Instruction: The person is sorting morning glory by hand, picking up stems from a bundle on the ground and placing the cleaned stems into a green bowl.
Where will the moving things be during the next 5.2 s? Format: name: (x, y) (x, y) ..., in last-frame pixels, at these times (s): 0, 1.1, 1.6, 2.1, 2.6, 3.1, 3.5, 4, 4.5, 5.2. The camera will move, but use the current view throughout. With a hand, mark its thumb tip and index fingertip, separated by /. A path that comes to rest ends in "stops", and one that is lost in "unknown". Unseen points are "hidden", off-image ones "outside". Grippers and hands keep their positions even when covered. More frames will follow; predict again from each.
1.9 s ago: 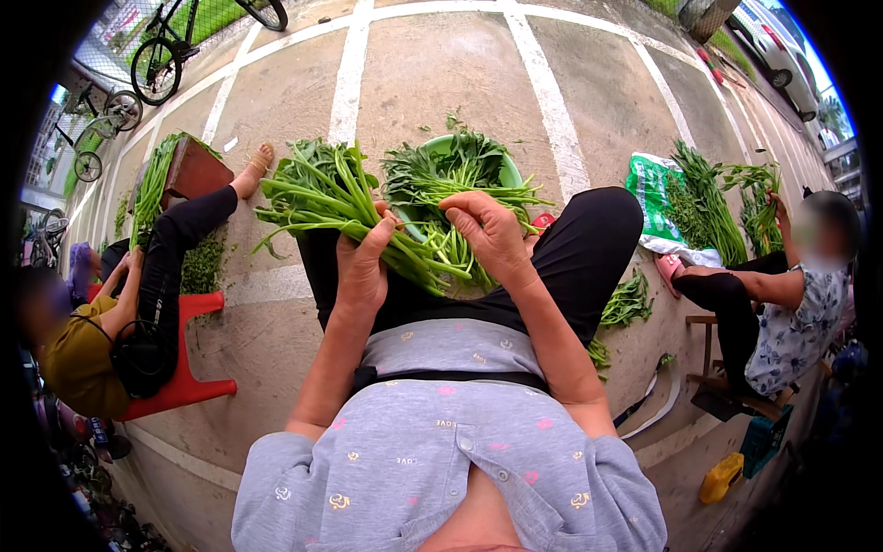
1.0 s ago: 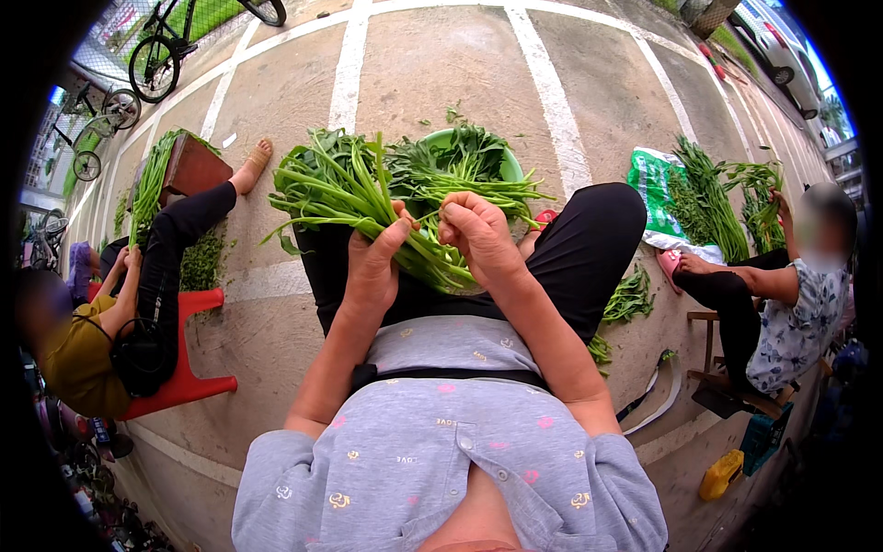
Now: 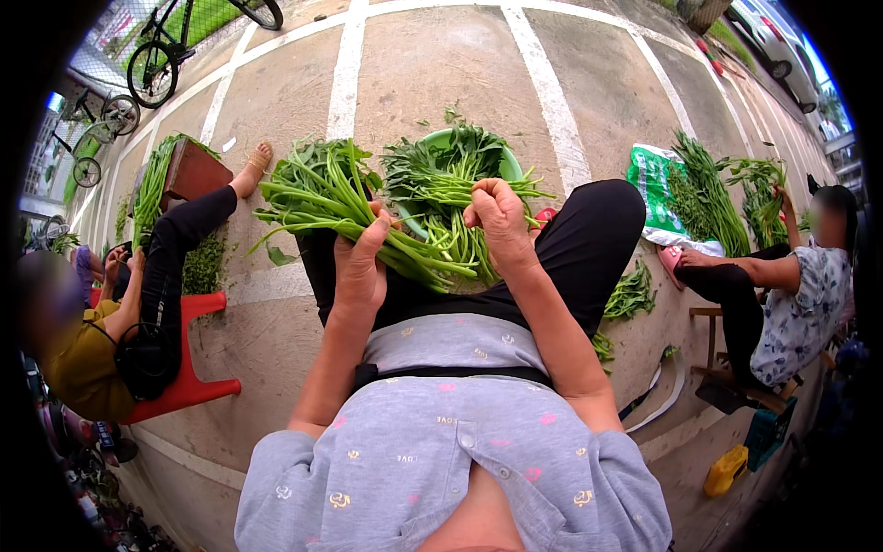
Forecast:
bunch of morning glory stems: (348, 214) (362, 207) (358, 210) (362, 209) (355, 211) (347, 202) (281, 195) (377, 171) (739, 217) (689, 240)
left hand: (386, 222)/(381, 207) (405, 228)/(402, 208) (395, 224)/(391, 204) (408, 231)/(404, 208) (401, 228)/(398, 212) (379, 222)/(378, 203) (293, 194)/(294, 171) (369, 162)/(378, 139) (476, 181)/(486, 151) (329, 215)/(332, 200)
right hand: (469, 195)/(467, 194) (444, 222)/(443, 216) (438, 218)/(439, 209) (422, 231)/(421, 223) (437, 214)/(431, 212) (431, 228)/(431, 223) (487, 202)/(487, 210) (402, 240)/(422, 149) (691, 152)/(707, 120) (662, 249)/(676, 244)

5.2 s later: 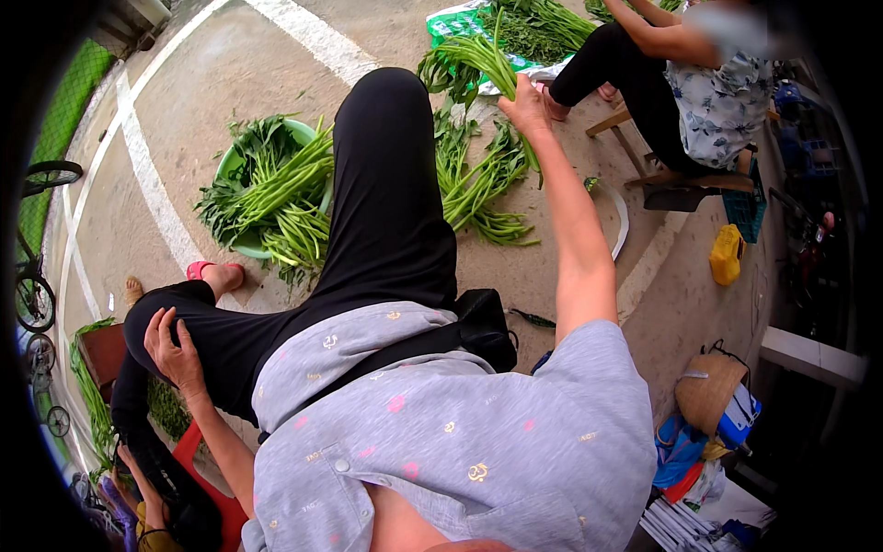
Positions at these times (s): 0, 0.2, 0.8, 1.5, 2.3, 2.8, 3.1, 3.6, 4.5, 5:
bunch of morning glory stems: (499, 76) (474, 147) (470, 187) (411, 204) stops
bunch of morning glory stems: (276, 186) (276, 186) (276, 186) (276, 186) (276, 186) (279, 196) (262, 185) (206, 127) (203, 243) (216, 223)
left hand: (176, 323)/(168, 311) (176, 324)/(170, 311) (177, 320)/(172, 308) (139, 309)/(133, 303) (147, 323)/(142, 315) (149, 322)/(143, 314) (150, 324)/(144, 315) (150, 304)/(145, 297) (213, 234)/(217, 217) (225, 222)/(226, 211)
right hand: (501, 99)/(515, 84) (484, 171)/(489, 152) (482, 222)/(490, 196) (408, 51)/(414, 32) (311, 199)/(285, 174) (307, 194)/(294, 183) (288, 180)/(286, 170) (228, 146)/(226, 138) (232, 254)/(228, 227) (244, 230)/(243, 213)

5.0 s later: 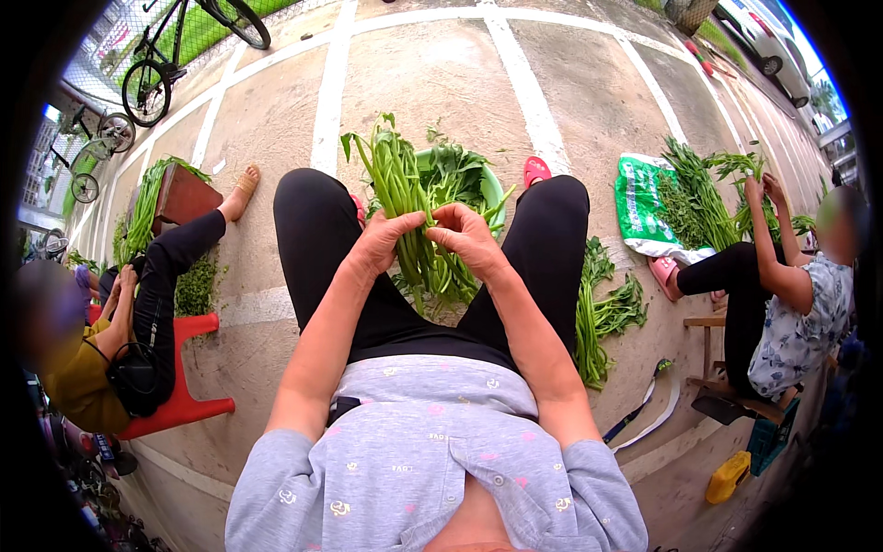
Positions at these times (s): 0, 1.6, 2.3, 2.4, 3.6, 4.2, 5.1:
bunch of morning glory stems: (408, 207) (373, 216) (376, 221) (376, 221) (406, 220) (384, 233) (404, 224)
left hand: (419, 214)/(423, 206) (395, 213)/(393, 204) (394, 216)/(392, 209) (396, 217)/(394, 209) (415, 228)/(413, 217) (391, 218)/(390, 212) (404, 228)/(407, 219)
right hand: (429, 232)/(433, 218) (469, 185)/(474, 187) (491, 182)/(495, 179) (486, 182)/(490, 180) (414, 223)/(419, 230) (493, 181)/(491, 187) (408, 229)/(409, 224)

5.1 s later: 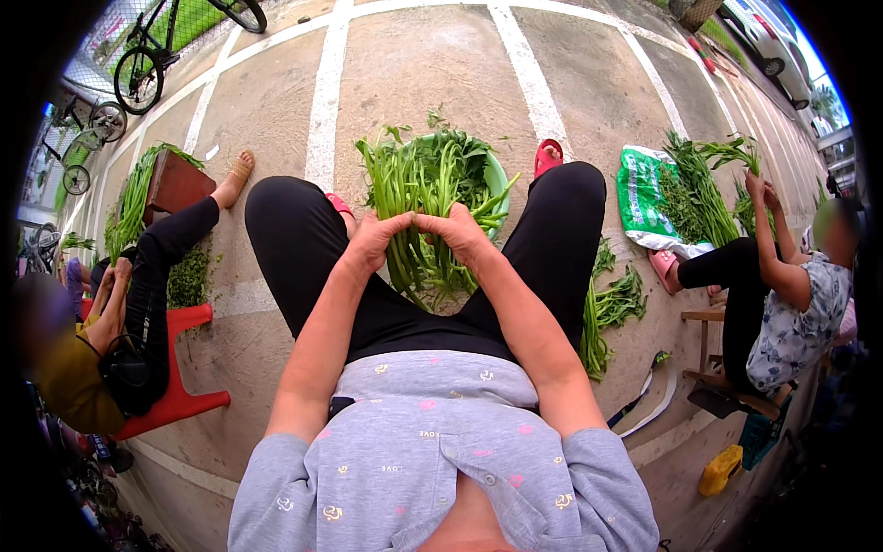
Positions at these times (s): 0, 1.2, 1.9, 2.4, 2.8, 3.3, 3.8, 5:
bunch of morning glory stems: (414, 210) (418, 218) (418, 211) (425, 213) (419, 207) (427, 206) (424, 207) (433, 207)
left hand: (410, 214)/(413, 205) (394, 200)/(397, 202) (395, 200)/(399, 199) (402, 205)/(401, 199) (406, 210)/(404, 201) (410, 213)/(408, 202) (422, 228)/(424, 210) (415, 220)/(415, 208)
right hand: (416, 215)/(416, 210) (473, 183)/(475, 183) (426, 211)/(428, 203) (453, 183)/(456, 185) (432, 206)/(434, 199) (432, 199)/(436, 194) (418, 214)/(419, 204) (432, 195)/(435, 200)

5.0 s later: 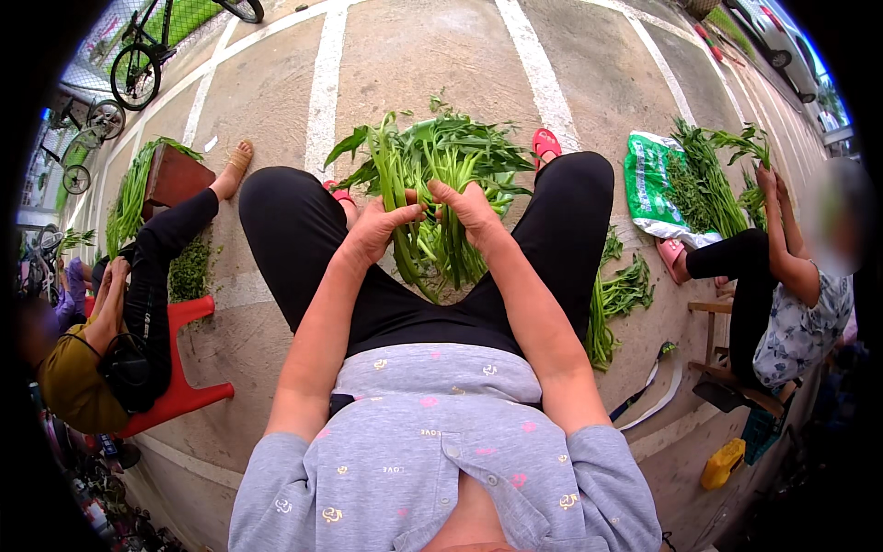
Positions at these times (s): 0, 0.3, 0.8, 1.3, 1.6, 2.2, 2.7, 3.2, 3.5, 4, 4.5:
bunch of morning glory stems: (435, 193) (434, 195) (435, 193) (465, 200) (435, 195) (432, 196) (434, 196) (428, 198) (416, 204) (389, 191) (453, 184)
left hand: (416, 208)/(416, 195) (421, 219)/(427, 204) (420, 212)/(419, 194) (392, 189)/(392, 183) (418, 206)/(415, 196) (424, 210)/(420, 197) (417, 203)/(424, 189) (445, 230)/(442, 204) (428, 214)/(432, 204) (399, 184)/(398, 171) (375, 171)/(404, 165)
right hand: (433, 181)/(436, 186) (428, 192)/(429, 182) (431, 187)/(431, 179) (463, 172)/(464, 173) (428, 191)/(428, 180) (429, 195)/(427, 184) (429, 191)/(430, 175) (417, 194)/(425, 179) (414, 195)/(430, 188) (390, 246)/(397, 198) (443, 184)/(442, 169)

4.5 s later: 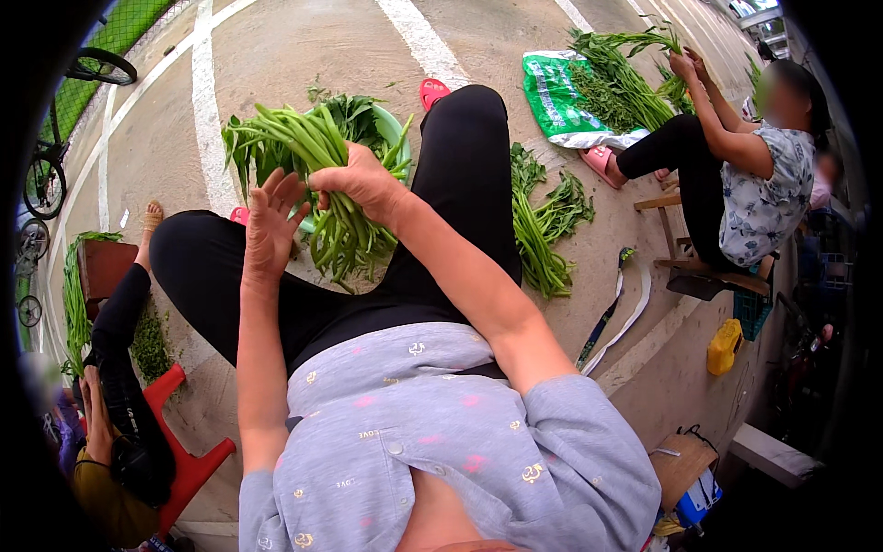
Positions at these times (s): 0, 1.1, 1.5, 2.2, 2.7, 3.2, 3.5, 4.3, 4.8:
bunch of morning glory stems: (328, 172) (553, 233) (552, 238) (547, 231) stops
bunch of morning glory stems: (346, 183) (346, 183) (346, 183) (346, 183) (346, 183) (346, 183) (346, 183) (363, 174) (307, 120)
left hand: (252, 190)/(283, 170) (289, 197)/(294, 185) (295, 199)/(299, 185) (227, 195)/(226, 179) (154, 227)/(151, 225) (157, 232)/(157, 228) unknown
right hand: (315, 178)/(312, 161) (527, 246)/(534, 248) (513, 242)/(523, 246) (565, 212)/(567, 222) (430, 60)/(444, 48) (344, 203)/(372, 177) (344, 215)/(373, 178) (364, 194)/(375, 180) (314, 149)/(318, 117)

